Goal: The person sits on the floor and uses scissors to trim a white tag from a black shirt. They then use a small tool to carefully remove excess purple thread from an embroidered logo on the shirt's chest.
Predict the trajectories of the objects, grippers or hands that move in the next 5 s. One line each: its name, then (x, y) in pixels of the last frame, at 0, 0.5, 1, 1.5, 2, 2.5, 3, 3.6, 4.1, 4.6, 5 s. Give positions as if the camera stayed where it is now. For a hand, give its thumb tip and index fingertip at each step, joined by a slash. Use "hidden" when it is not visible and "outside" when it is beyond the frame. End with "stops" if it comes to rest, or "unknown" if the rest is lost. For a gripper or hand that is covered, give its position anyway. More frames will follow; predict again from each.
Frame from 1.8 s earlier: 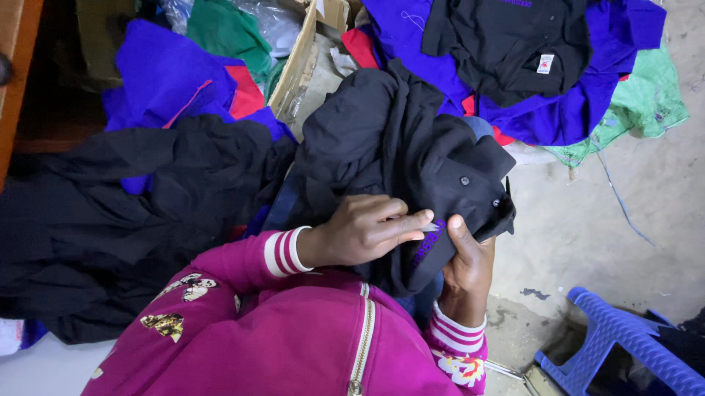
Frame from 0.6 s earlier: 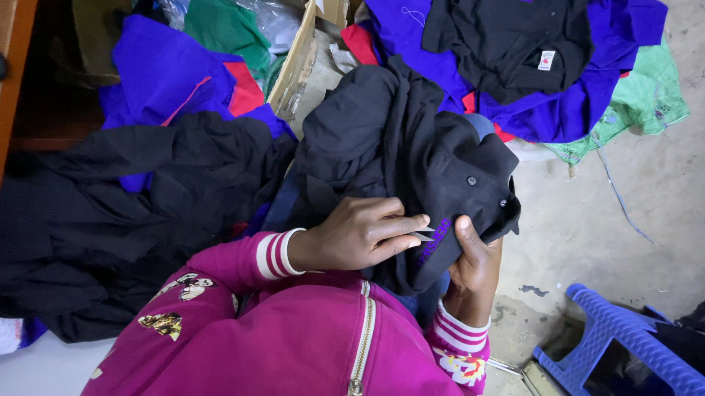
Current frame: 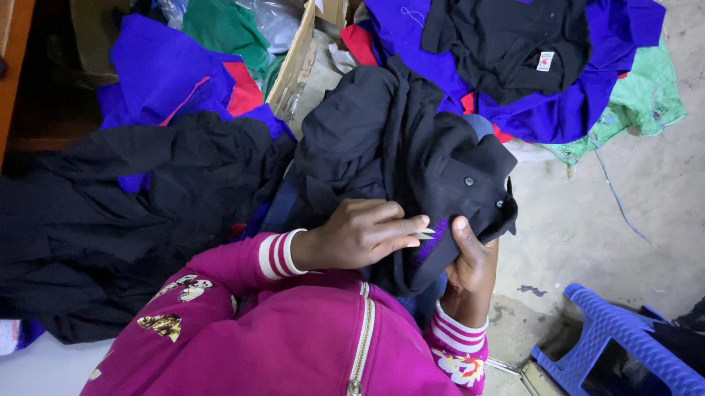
left hand: (419, 245)/(429, 230) (415, 249)/(425, 230) (413, 250)/(425, 234) (415, 248)/(428, 233) (415, 253)/(426, 235) (413, 252)/(425, 236) (414, 250)/(427, 235) (415, 248)/(427, 234) (410, 256)/(424, 237) stops
right hand: (461, 217)/(467, 198) (466, 214)/(468, 197) (473, 208)/(465, 196) (469, 211)/(462, 197) (478, 211)/(465, 197) (480, 211)/(468, 197) (475, 208)/(463, 197) (482, 210)/(462, 200) (493, 208)/(453, 204) (496, 209)/(451, 199) (496, 207)/(450, 199)

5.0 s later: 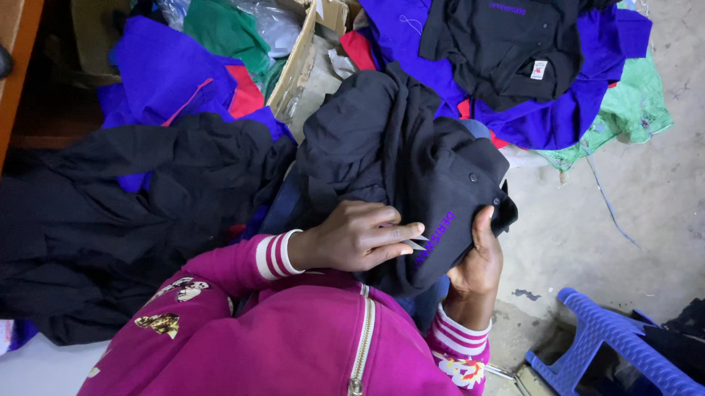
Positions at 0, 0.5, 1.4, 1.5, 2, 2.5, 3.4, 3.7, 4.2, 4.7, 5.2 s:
small metal thread snips: (415, 242) (416, 240) (417, 241) (417, 241) (417, 242) (419, 237) (425, 209) (391, 307) (404, 186) (410, 222) (411, 224)
black polo shirt with purple embroidery: (412, 179) (412, 179) (412, 180) (412, 180) (411, 179) (411, 180) (417, 159) (441, 210) (418, 171) stops
left hand: (410, 256)/(424, 238) (411, 255)/(425, 236) (411, 254)/(425, 237) (411, 254)/(425, 237) (412, 254)/(429, 238) (414, 249)/(426, 233) (451, 203)/(425, 204) (433, 287)/(403, 271) (404, 212)/(417, 174) (408, 238)/(424, 214) (406, 238)/(425, 217)
right hand: (495, 209)/(450, 201) (490, 211)/(448, 202) (491, 211)/(449, 201) (492, 210)/(450, 200) (490, 210)/(450, 200) (489, 212)/(447, 202) (421, 260)/(425, 224) (465, 303)/(468, 253) (435, 237)/(446, 205) stops

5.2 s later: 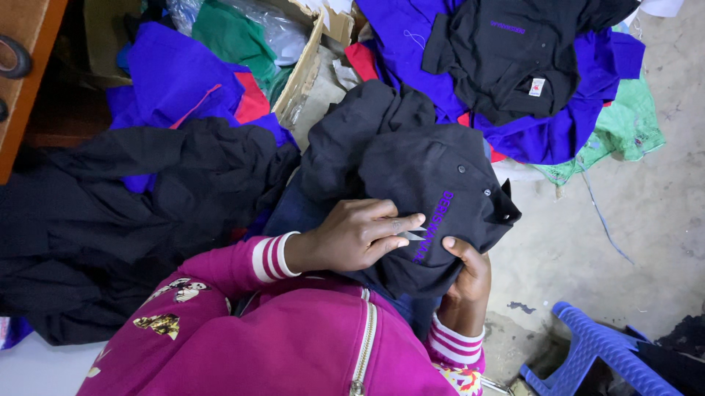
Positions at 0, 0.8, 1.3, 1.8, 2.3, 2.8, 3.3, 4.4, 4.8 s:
small metal thread snips: (413, 233) (415, 232) (409, 240) (414, 239) (410, 246) (411, 248) (412, 249) (408, 269) (413, 248)
left hand: (408, 247)/(426, 227) (410, 243)/(426, 229) (406, 254)/(420, 236) (408, 249)/(423, 238) (409, 259)/(423, 241) (408, 261)/(421, 243) (407, 261)/(425, 244) (408, 290)/(430, 276) (409, 262)/(428, 243)
right hand: (439, 245)/(450, 218) (440, 244)/(450, 216) (448, 242)/(453, 217) (446, 243)/(453, 217) (450, 244)/(455, 218) (452, 246)/(459, 220) (452, 244)/(458, 220) (471, 237)/(470, 215) (470, 240)/(468, 217)

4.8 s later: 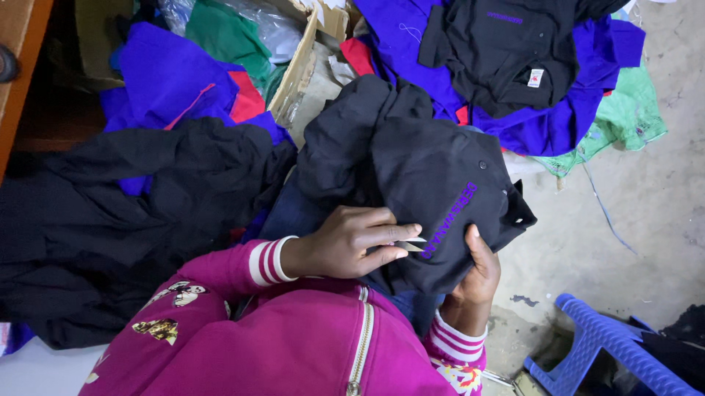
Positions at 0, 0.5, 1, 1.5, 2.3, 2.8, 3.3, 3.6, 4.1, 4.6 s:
small metal thread snips: (410, 243) (411, 244) (416, 243) (413, 243) (414, 253) (413, 248) (451, 163) (434, 153) (395, 106) (377, 244)
black polo shirt with purple embroidery: (419, 181) (418, 182) (416, 181) (416, 182) (415, 182) (412, 183) (397, 171) (393, 148) (401, 143) hidden
second black polo shirt with purple embroidery: (504, 45) (504, 45) (504, 45) (504, 45) (504, 45) (504, 45) (504, 45) (504, 45) outside (414, 146)
left hand: (407, 258)/(425, 238) (408, 257)/(425, 240) (409, 254)/(425, 243) (408, 256)/(420, 243) (410, 266)/(423, 248) (408, 259)/(420, 247) (454, 187)/(455, 182) (435, 170)/(441, 176) (417, 120)/(410, 111) (391, 247)/(383, 245)
right hand: (469, 234)/(466, 210) (468, 235)/(467, 212) (465, 233)/(464, 209) (465, 234)/(462, 211) (465, 233)/(459, 211) (462, 231)/(449, 215) (415, 259)/(399, 245) (521, 82)/(514, 88) (478, 38)/(497, 39) (521, 214)/(511, 200)

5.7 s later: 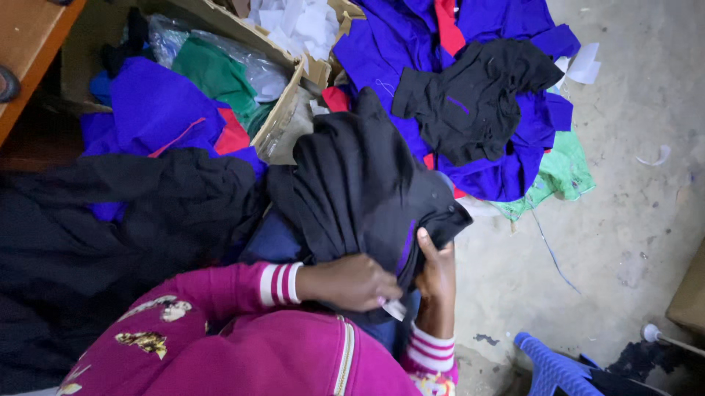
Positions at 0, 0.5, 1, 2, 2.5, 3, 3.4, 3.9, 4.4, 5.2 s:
small metal thread snips: (392, 308) (373, 310) (400, 233) (403, 231) (406, 229) (405, 230) (397, 244) stops
left hand: (393, 307)/(398, 305) (381, 330)/(387, 332) (398, 253)/(412, 230) (403, 245)/(416, 224) (407, 242)/(416, 229) (405, 242)/(414, 230) (399, 257)/(408, 239) (397, 257)/(407, 239) (402, 254)/(407, 245) (397, 256)/(408, 237)
right hand: (422, 230)/(431, 220) (425, 234)/(401, 216) (420, 237)/(427, 220) (422, 240)/(430, 219) (419, 243)/(429, 222) (419, 244)/(430, 222) (423, 242)/(429, 224) (422, 244)/(429, 227) (417, 248)/(427, 224) (414, 249)/(427, 221)

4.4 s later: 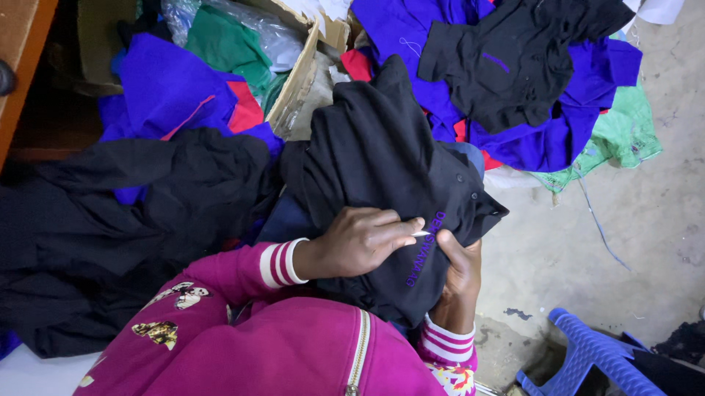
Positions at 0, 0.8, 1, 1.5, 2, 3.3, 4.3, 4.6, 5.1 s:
small metal thread snips: (419, 233) (414, 232) (413, 233) (416, 231) (409, 242) (410, 246) (408, 257) (406, 253) (408, 243)
left hand: (417, 245)/(424, 234) (413, 247)/(425, 226) (413, 247)/(428, 225) (415, 242)/(428, 231) (410, 257)/(421, 238) (406, 257)/(420, 244) (407, 269)/(414, 257) (406, 265)/(411, 255) (409, 260)/(420, 237)
right hand: (438, 234)/(450, 207) (433, 236)/(450, 205) (433, 234)/(452, 203) (433, 235)/(448, 205) (437, 234)/(448, 208) (437, 231)/(444, 213) (441, 228)/(444, 210) (441, 230)/(444, 214) (412, 265)/(430, 232)

